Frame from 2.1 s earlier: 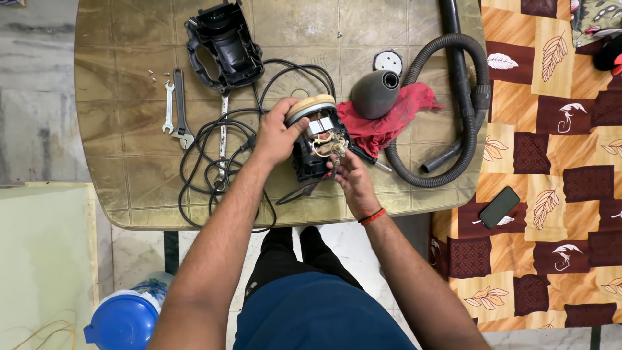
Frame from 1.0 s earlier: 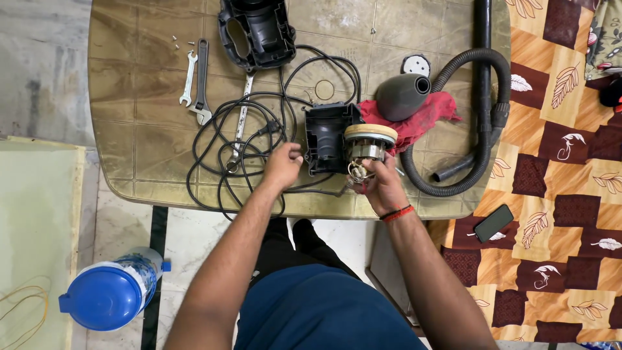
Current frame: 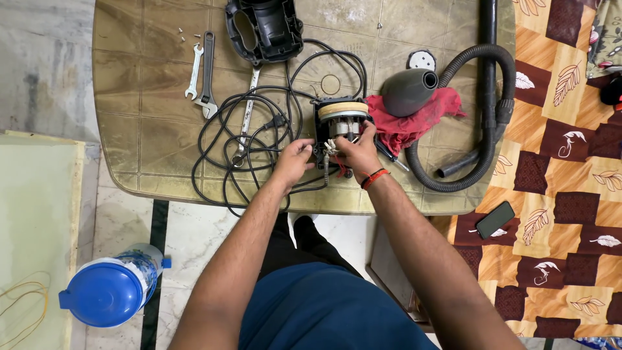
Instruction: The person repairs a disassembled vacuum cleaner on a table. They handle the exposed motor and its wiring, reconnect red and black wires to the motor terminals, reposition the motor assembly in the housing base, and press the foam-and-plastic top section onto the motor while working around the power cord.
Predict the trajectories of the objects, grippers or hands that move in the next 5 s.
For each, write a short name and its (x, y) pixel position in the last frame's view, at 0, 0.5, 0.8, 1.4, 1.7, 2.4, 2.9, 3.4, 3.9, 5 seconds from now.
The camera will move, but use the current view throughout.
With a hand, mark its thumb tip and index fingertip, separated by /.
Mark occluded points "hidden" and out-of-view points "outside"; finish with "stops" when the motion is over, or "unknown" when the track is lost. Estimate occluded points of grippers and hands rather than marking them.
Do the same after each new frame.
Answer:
vacuum motor with foam ring and wires: (343, 123) (347, 123) (346, 123) (342, 129) (336, 130) (329, 127) (338, 125) (342, 128) (337, 128) (334, 127)
black plastic housing base half: (333, 139) (339, 135) (342, 134) stops
left hand: (311, 146)/(315, 140) (320, 136)/(314, 125) (323, 137)/(315, 125) (320, 142)/(320, 147) (312, 160)/(312, 147) (308, 160)/(307, 148) (320, 159)/(312, 145) (326, 160)/(318, 146) (323, 171)/(314, 160) (299, 149)/(302, 134)
right hand: (339, 139)/(361, 121) (338, 137)/(349, 126) (336, 137)/(355, 129) (357, 141)/(361, 133) (351, 160)/(353, 137) (355, 134)/(362, 111) (357, 121)/(353, 107) (357, 125)/(360, 111) (362, 138)/(361, 123) (329, 173)/(328, 160)

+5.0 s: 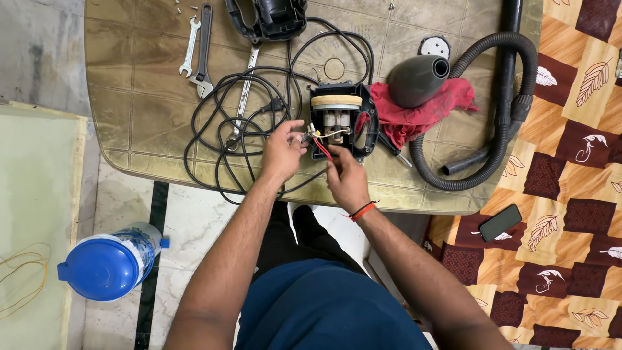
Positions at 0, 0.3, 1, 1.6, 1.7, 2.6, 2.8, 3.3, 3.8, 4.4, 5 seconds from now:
left hand: (299, 136)/(303, 121) (301, 136)/(305, 120) (313, 131)/(311, 117) (311, 133)/(308, 126) (311, 132)/(307, 127) (324, 130)/(318, 123) (325, 132)/(320, 123) (325, 135)/(321, 119) (318, 134)/(317, 116) (319, 129)/(314, 114) (312, 139)/(310, 131)
right hand: (328, 163)/(328, 149) (335, 161)/(331, 143) (323, 157)/(326, 144) (326, 160)/(324, 137) (328, 161)/(323, 138) (338, 146)/(355, 141) (338, 144)/(349, 134) (352, 130)/(352, 127) (380, 126)/(380, 120) (332, 159)/(340, 151) (338, 152)/(340, 144)

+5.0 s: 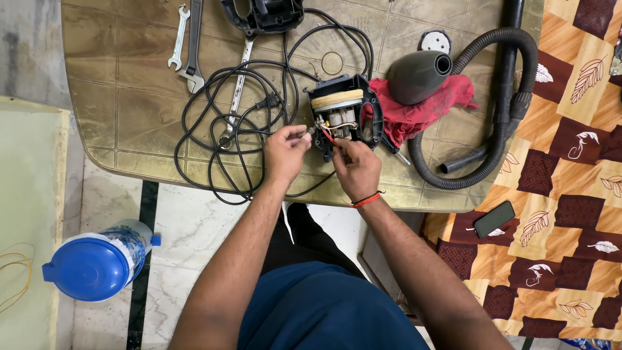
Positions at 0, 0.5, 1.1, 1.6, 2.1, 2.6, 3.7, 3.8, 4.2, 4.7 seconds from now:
left hand: (309, 136)/(306, 128) (312, 140)/(311, 135) (327, 147)/(320, 131) (324, 142)/(314, 123) (325, 135)/(319, 122) (325, 134)/(316, 121) (326, 132)/(313, 117) stops
right hand: (335, 150)/(337, 141) (335, 145)/(335, 138) (339, 147)/(338, 142) (335, 152)/(337, 143) (336, 149)/(341, 147) (337, 147)/(344, 147) (325, 162)/(334, 155) stops

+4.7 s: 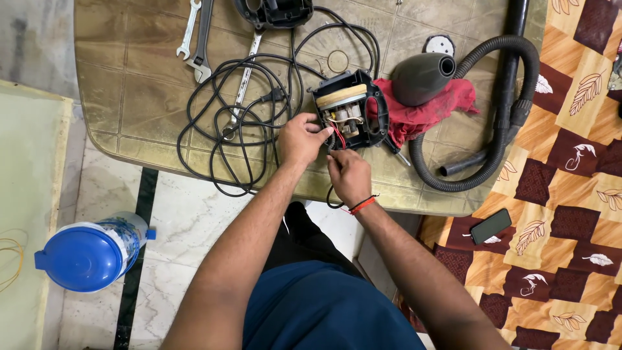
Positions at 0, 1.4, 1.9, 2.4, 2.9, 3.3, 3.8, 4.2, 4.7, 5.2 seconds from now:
left hand: (332, 130)/(314, 118) (338, 134)/(324, 132) (341, 133)/(329, 139) (339, 135)/(329, 138) (341, 138)/(332, 135) (340, 139)/(331, 135) (336, 140)/(333, 134) (336, 142)/(333, 132) (341, 139)/(336, 138) (340, 139)/(335, 130)
right hand: (330, 158)/(333, 155) (340, 159)/(342, 154) (342, 160)/(349, 146) (344, 145)/(337, 114) (344, 141)/(340, 116) (344, 132)/(340, 119) (336, 130)/(345, 120) (344, 129)/(358, 126) (345, 130)/(356, 116) (342, 131)/(348, 114)

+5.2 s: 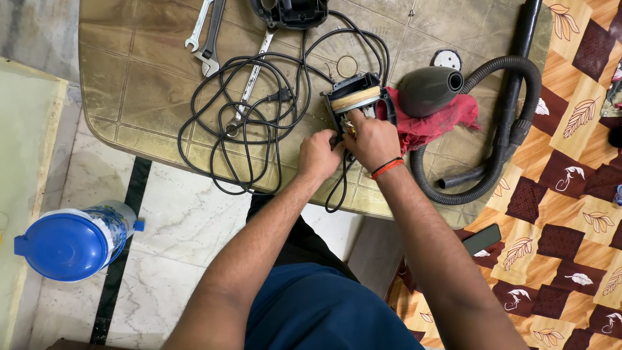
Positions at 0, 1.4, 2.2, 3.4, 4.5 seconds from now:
left hand: (342, 144)/(338, 135) (345, 122)/(334, 146) (343, 143)/(335, 121) (330, 129)/(326, 123) (332, 132)/(335, 121)
right hand: (345, 136)/(352, 119) (345, 161)/(357, 158) (364, 154)/(357, 148) (350, 151)/(358, 160) (345, 140)/(353, 141)

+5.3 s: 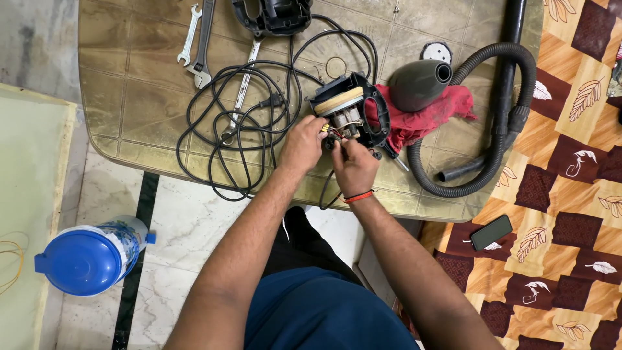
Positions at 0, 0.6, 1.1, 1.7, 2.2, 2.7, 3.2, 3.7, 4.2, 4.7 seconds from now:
left hand: (324, 134)/(326, 121) (325, 132)/(326, 121) (324, 133)/(329, 120) (328, 135)/(330, 120) (302, 128)/(303, 113) (287, 77)/(280, 63) (305, 59)/(302, 45) (331, 120)/(329, 105) (319, 113)/(310, 79) (320, 116)/(309, 91)
right hand: (336, 143)/(343, 149) (344, 146)/(340, 151) (341, 150)/(341, 152) (338, 150)/(348, 146) (346, 159)/(344, 153) (343, 166)/(343, 162) (336, 171)/(339, 168) (339, 159)/(364, 141) (338, 130)/(367, 115) (342, 126)/(364, 122)

